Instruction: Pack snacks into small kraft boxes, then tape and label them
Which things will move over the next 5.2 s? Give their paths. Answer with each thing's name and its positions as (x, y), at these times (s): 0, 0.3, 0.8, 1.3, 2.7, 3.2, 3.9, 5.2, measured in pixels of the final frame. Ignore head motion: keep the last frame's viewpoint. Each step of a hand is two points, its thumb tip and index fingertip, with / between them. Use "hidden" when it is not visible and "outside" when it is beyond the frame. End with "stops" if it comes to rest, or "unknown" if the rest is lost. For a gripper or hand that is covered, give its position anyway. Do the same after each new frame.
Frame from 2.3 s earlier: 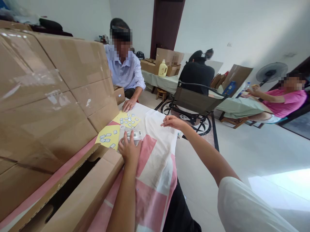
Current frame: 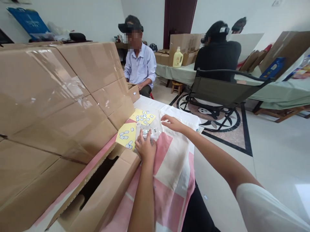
strip of clear tape: hidden hidden hidden (165, 131) (162, 128) (159, 154) outside outside
left hand: (152, 140)/(150, 131) (151, 140)/(150, 131) (152, 140)/(150, 131) (152, 141)/(150, 131) (151, 140)/(150, 131) (179, 173)/(177, 152) outside unknown
right hand: (162, 124)/(162, 122) (157, 126)/(158, 130) (164, 133)/(166, 132) (170, 129)/(179, 129) (168, 126)/(177, 126) (172, 177)/(188, 166) outside outside

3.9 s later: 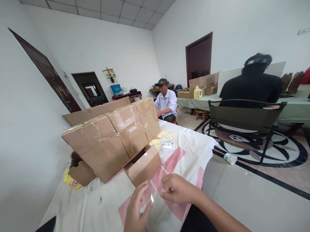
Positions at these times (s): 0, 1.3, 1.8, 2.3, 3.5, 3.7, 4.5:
strip of clear tape: (153, 197) (162, 205) (159, 201) hidden (133, 162) stops
right hand: (163, 197)/(174, 193) (174, 207)/(176, 206) (171, 198)/(167, 197) (181, 170)/(180, 166) (137, 155)/(136, 150) stops

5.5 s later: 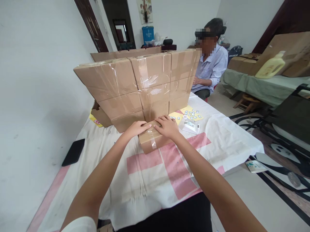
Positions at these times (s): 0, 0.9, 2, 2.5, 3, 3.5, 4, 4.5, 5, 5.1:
left hand: (152, 125)/(147, 128) (152, 143)/(156, 146) (154, 145)/(155, 147) (154, 144)/(154, 145) (153, 143)/(153, 147) (153, 143)/(153, 146) (153, 143)/(153, 146) (153, 143)/(154, 146) stops

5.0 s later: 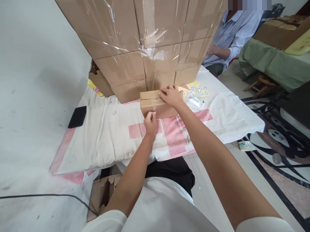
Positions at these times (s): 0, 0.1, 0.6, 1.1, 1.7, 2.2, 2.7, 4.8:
small kraft cardboard box: (158, 104) (157, 104) (156, 105) (155, 104) (154, 105) (153, 106) (153, 106) (268, 108)
left hand: (155, 113)/(156, 118) (155, 113)/(156, 118) (154, 114)/(156, 118) (155, 114)/(156, 118) (157, 113)/(156, 116) (157, 112)/(157, 116) (155, 113)/(151, 123) unknown
right hand: (160, 93)/(159, 91) (159, 93)/(159, 91) (159, 93)/(158, 91) (159, 93)/(159, 91) (161, 93)/(160, 91) (161, 93)/(160, 90) (161, 92)/(161, 90) (269, 123)/(302, 123)

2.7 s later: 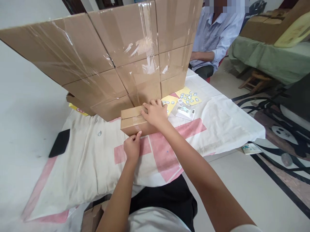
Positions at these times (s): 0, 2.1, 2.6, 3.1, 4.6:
small kraft cardboard box: (139, 122) (266, 117) (194, 72) stops
small kraft cardboard box: (78, 104) (78, 104) (78, 104) (78, 104) outside
yellow snack box: (79, 110) (79, 110) (79, 110) (79, 110) outside
right hand: (143, 110)/(144, 106) (271, 135)/outside (203, 90)/(210, 87) (203, 110)/(206, 111) outside

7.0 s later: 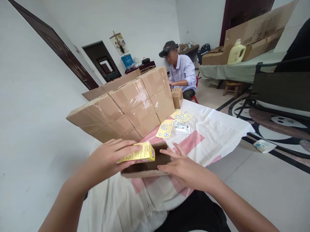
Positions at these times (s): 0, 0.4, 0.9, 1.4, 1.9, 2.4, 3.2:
small kraft cardboard box: (148, 164) (144, 180) (142, 173) (141, 158) (139, 151) stops
yellow snack box: (138, 153) (144, 163) (143, 170) (139, 159) hidden hidden hidden
left hand: (132, 158)/(140, 148) (142, 162)/(147, 151) unknown
right hand: (173, 170)/(157, 170) (170, 164)/(163, 164) (166, 165)/(166, 151) (154, 163)/(157, 143) (153, 146)/(149, 141) (176, 122)/(177, 122) (182, 127)/(184, 127)

